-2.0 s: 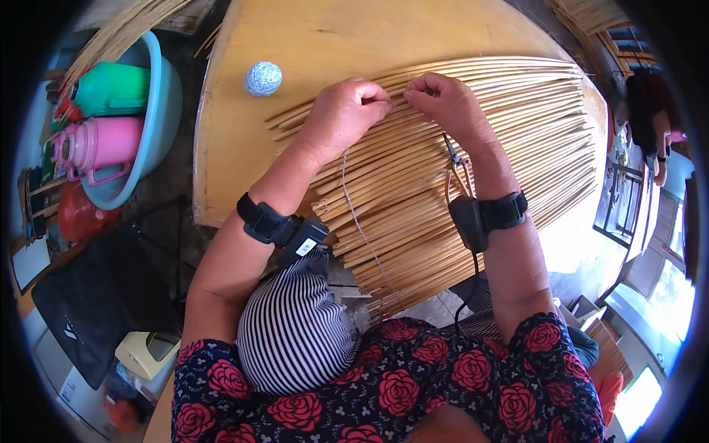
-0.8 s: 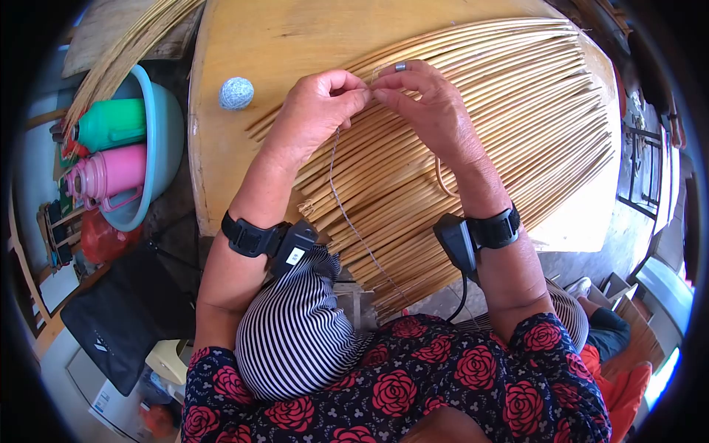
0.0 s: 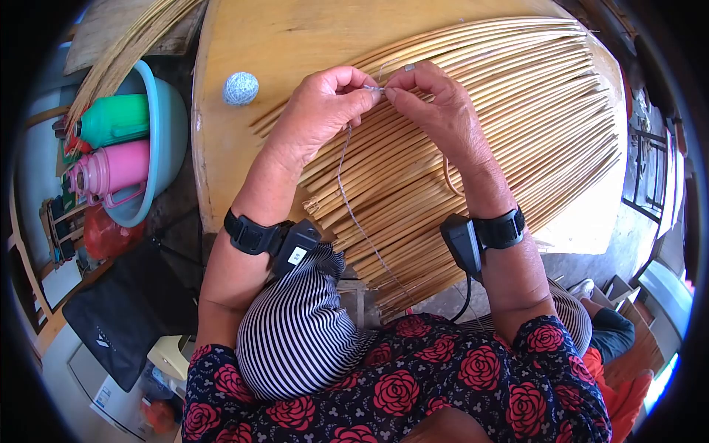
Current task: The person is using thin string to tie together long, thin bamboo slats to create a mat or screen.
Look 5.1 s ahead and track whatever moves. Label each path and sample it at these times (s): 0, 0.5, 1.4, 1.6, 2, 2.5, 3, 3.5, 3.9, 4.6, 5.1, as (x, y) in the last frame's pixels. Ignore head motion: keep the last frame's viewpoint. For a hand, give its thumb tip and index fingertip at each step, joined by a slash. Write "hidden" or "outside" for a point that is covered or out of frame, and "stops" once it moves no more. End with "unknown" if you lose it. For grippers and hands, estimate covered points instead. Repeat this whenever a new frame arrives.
left hand: (381, 95)/(378, 92) (378, 100)/(377, 97) (373, 92)/(373, 91) (372, 87)/(368, 90) (369, 85)/(363, 84) (368, 85)/(362, 83) (368, 87)/(363, 88) (366, 85)/(361, 85) stops

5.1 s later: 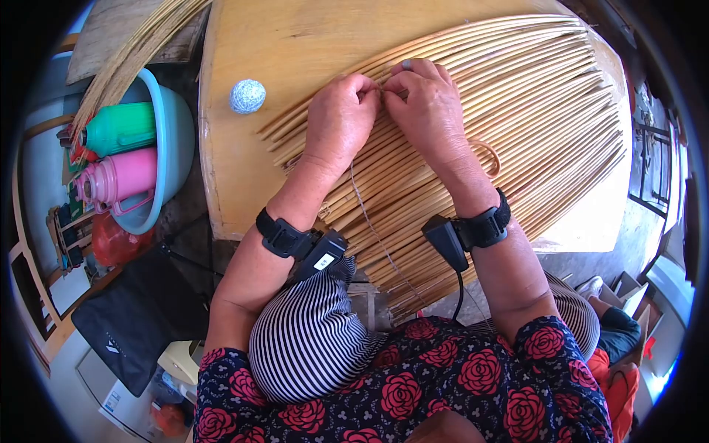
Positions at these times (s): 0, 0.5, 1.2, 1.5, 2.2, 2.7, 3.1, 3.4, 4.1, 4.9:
length of thin blue-white string: (354, 186) (355, 189) (354, 189) (356, 186) (352, 183) (349, 184) (338, 183) (328, 182) (318, 185) (322, 180)
left hand: (374, 90)/(369, 86) (374, 92)/(368, 87) (374, 95)/(368, 90) (366, 98)/(361, 95) (340, 118)/(332, 120) (342, 122)/(342, 119) (337, 130)/(333, 134) (325, 129)/(327, 131) (327, 127)/(328, 131) (328, 120)/(332, 128)
right hand: (393, 93)/(392, 88) (394, 92)/(393, 85) (407, 90)/(411, 84) (408, 85)/(414, 77) (404, 81)/(410, 76) (404, 82)/(410, 77) (405, 80)/(411, 76) (406, 80)/(412, 76) (409, 83)/(412, 82) (380, 96)/(373, 87)

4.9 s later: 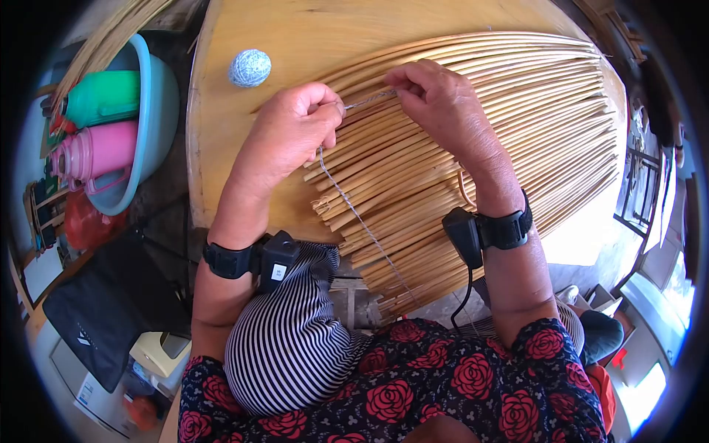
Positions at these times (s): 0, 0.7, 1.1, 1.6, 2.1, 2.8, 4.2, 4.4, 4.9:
length of thin blue-white string: (326, 171) (324, 173) (323, 171) (326, 171) (284, 167) outside outside outside outside
left hand: (343, 105)/(345, 114) (335, 106)/(337, 112) (335, 108)/(337, 114) (337, 112)/(342, 120) (288, 92)/(301, 97) outside outside outside outside
right hand: (402, 88)/(394, 77) (385, 93)/(386, 90) (391, 94)/(388, 88) (396, 93)/(391, 88) (407, 95)/(393, 76) outside outside/(551, 438) outside/(565, 430) (531, 441)/(534, 426)

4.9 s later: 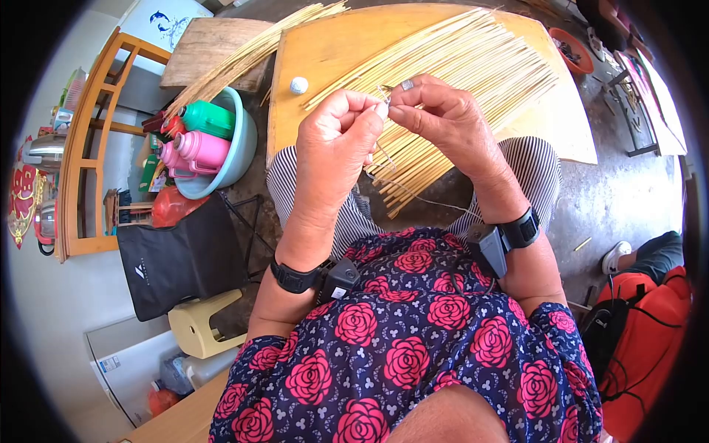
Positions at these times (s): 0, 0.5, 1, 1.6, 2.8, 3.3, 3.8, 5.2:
length of thin blue-white string: (388, 158) (380, 157) (376, 156) (384, 163) (383, 169) (347, 167) (341, 165) (470, 210)
scissors with copper-colored handles: (390, 89) (390, 89) (390, 89) (390, 89) (390, 89) (407, 97) (408, 88) (532, 183)
left hand: (383, 110)/(381, 108) (367, 105)/(366, 104) (360, 99)/(361, 102) (373, 107)/(375, 111) (372, 115)/(374, 116) (322, 108)/(326, 111) (316, 111)/(322, 108) (526, 151)/(533, 143)
right hand: (393, 112)/(391, 107) (401, 110)/(397, 109) (386, 101)/(387, 95) (390, 104)/(388, 104) (390, 112)/(384, 113) (426, 102)/(420, 94) (412, 99)/(415, 93) (527, 200)/(524, 184)

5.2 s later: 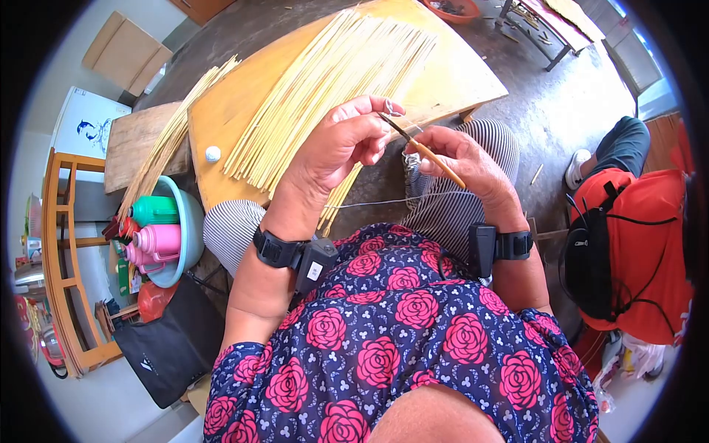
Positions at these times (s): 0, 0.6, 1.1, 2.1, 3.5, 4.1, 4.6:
length of thin blue-white string: (360, 204) (362, 181) (248, 188) (274, 210) (296, 219) stops
scissors with copper-colored handles: (419, 147) (450, 101) (339, 115) (255, 157) stops
left hand: (386, 123)/(397, 112) (342, 141)/(349, 128) (193, 165)/(198, 147) (227, 162)/(258, 144) (268, 170)/(276, 169) (259, 170)/(272, 169) (279, 182)/(276, 172)
right hand: (414, 166)/(412, 152) (452, 90)/(436, 104) (340, 128)/(352, 117) (247, 140)/(257, 144) (273, 119)/(277, 130) (268, 176)/(271, 170) (265, 148)/(276, 158)

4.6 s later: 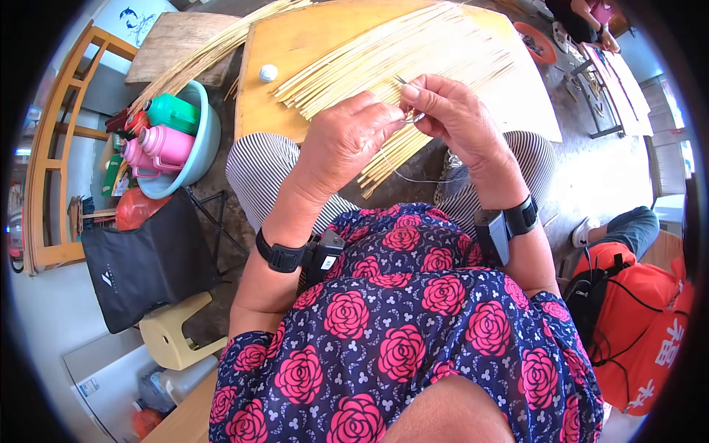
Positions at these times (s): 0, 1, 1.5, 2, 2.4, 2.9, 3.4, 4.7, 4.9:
left hand: (398, 126)/(401, 114) (387, 110)/(384, 106) (387, 105)/(396, 116) (385, 105)/(401, 121) (397, 113)/(406, 117) (394, 110)/(404, 119) (381, 103)/(391, 109) (384, 105)/(387, 104) (382, 105)/(385, 107)
right hand: (407, 85)/(403, 101) (404, 95)/(388, 95) (404, 102)/(391, 96) (414, 112)/(407, 101) (426, 118)/(415, 108) (427, 123)/(414, 113) (414, 102)/(404, 97) (416, 94)/(409, 96) (417, 92)/(409, 100)

